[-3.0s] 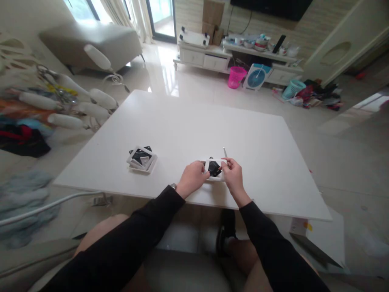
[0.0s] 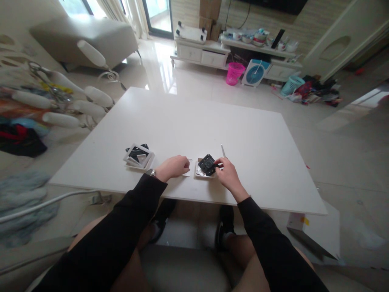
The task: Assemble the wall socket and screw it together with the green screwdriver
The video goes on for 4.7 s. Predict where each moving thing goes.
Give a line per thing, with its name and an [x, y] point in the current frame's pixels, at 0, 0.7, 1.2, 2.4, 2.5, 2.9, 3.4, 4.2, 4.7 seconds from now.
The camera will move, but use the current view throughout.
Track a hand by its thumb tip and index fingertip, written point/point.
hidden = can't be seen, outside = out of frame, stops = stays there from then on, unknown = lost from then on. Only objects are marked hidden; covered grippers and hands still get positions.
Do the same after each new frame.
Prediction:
black and white socket module: [207, 165] [208, 166] [219, 154] [207, 153] [207, 155] [214, 153] [212, 156] stops
white socket back box: [204, 171] [204, 172] [204, 177] [203, 180] [203, 180] [203, 180] [204, 179] [204, 180] [207, 180]
left hand: [187, 169]/[186, 173] [194, 178]/[198, 176] [193, 184]/[197, 187] [202, 160]/[203, 154] [202, 160]/[203, 155] [202, 162]/[202, 160] [194, 177]/[198, 175] [194, 180]/[196, 182] [199, 181]/[199, 180]
right hand: [218, 168]/[214, 165] [218, 167]/[217, 164] [228, 157]/[228, 152] [218, 160]/[218, 155] [217, 158]/[219, 156] [217, 158]/[224, 157] [216, 160]/[221, 159] [217, 163]/[221, 160] [215, 166]/[215, 163]

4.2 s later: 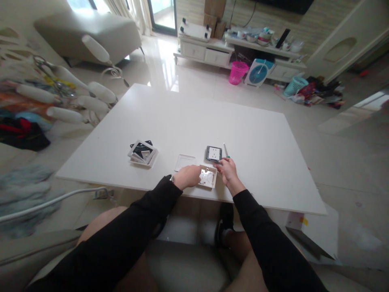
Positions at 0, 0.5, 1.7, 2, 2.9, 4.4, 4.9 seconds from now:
white socket back box: [207, 177] [209, 177] [211, 177] [210, 175] [212, 152] [210, 170] [211, 170]
left hand: [196, 177]/[198, 179] [201, 178]/[201, 178] [201, 176]/[203, 177] [200, 170]/[206, 169] [197, 150]/[207, 153] [198, 149]/[200, 148] [193, 160]/[199, 163]
right hand: [219, 161]/[223, 159] [217, 164]/[217, 161] [212, 169]/[212, 168] [213, 168]/[213, 166] [216, 159]/[218, 149] [219, 164]/[216, 161] [221, 166]/[218, 161]

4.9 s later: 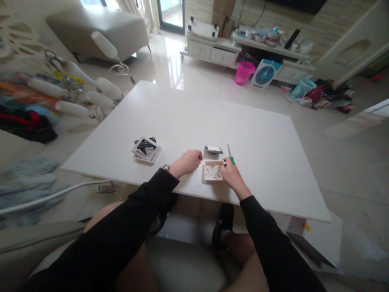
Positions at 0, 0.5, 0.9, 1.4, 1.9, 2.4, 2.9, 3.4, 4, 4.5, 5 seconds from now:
left hand: [196, 159]/[201, 162] [187, 161]/[191, 163] [188, 162]/[191, 164] [183, 162]/[188, 164] [190, 163]/[193, 160] [202, 182]/[203, 179] [200, 179]/[203, 176] [204, 179]/[205, 175] [207, 187]/[210, 173] [198, 175]/[205, 173] [198, 174]/[206, 173]
right hand: [223, 166]/[220, 162] [221, 170]/[219, 164] [221, 172]/[218, 165] [219, 172]/[216, 166] [218, 162]/[224, 151] [217, 160]/[219, 151] [219, 158]/[224, 152] [217, 159]/[223, 150] [217, 157]/[218, 150] stops

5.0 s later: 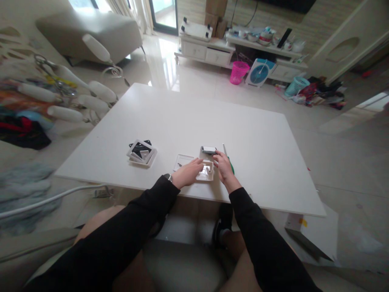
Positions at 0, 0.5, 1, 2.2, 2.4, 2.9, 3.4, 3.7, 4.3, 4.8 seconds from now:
black and white socket module: [209, 151] [214, 151] [213, 152] [207, 170] stops
white socket back box: [204, 171] [206, 172] [207, 177] [207, 177] [207, 177] [206, 179] stops
left hand: [195, 175]/[202, 174] [196, 175]/[204, 174] [193, 161]/[203, 148] [205, 179]/[207, 166] [205, 178]/[207, 167] [202, 180]/[204, 166] [199, 179]/[203, 167] stops
right hand: [214, 156]/[214, 151] [218, 154]/[218, 150] [217, 153]/[221, 154] [209, 180]/[206, 163] [209, 180]/[206, 164] [209, 180]/[206, 163] [209, 181]/[206, 165] stops

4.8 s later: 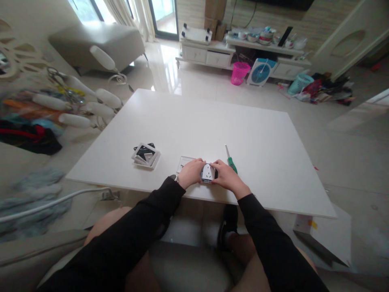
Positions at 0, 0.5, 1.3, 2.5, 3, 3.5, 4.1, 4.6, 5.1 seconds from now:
green screwdriver: [230, 161] [230, 161] [230, 160] [228, 152] [219, 153] [213, 155] [210, 142] [188, 132] [187, 133]
left hand: [202, 182]/[205, 169] [201, 182]/[205, 168] [179, 164]/[185, 165] [194, 159]/[197, 161] [206, 160]/[207, 162] [213, 164]/[216, 166] [215, 153]/[214, 154] [193, 134]/[191, 132] [193, 134]/[189, 132]
right hand: [210, 183]/[208, 168] [209, 181]/[209, 165] [230, 168]/[227, 165] [224, 155]/[224, 152] [221, 153]/[220, 151] [222, 147]/[218, 155] [213, 156]/[212, 156] [211, 158]/[213, 158] [209, 160]/[210, 160]

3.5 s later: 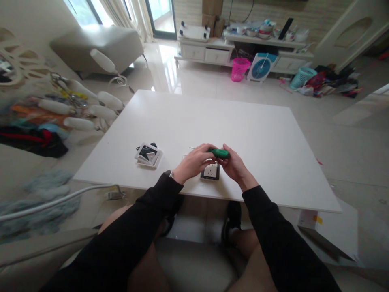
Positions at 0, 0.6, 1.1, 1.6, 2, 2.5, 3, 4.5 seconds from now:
green screwdriver: [214, 152] [211, 139] [188, 130] [187, 131] [187, 129] [189, 130] [191, 129] [207, 139]
small metal screw: hidden hidden [213, 153] [212, 155] [212, 154] [212, 154] [211, 155] [216, 167]
left hand: [215, 162]/[217, 163] [216, 151]/[215, 151] [194, 132]/[191, 130] [193, 131]/[189, 130] [193, 131]/[189, 130] [194, 131]/[180, 133] [196, 132]/[181, 127] [213, 142]/[206, 130]
right hand: [222, 144]/[219, 152] [214, 153]/[213, 153] [212, 155]/[214, 155] [210, 157]/[212, 157] [210, 156]/[211, 157] [210, 156]/[211, 157] [209, 158]/[211, 157] [211, 180]/[210, 162]

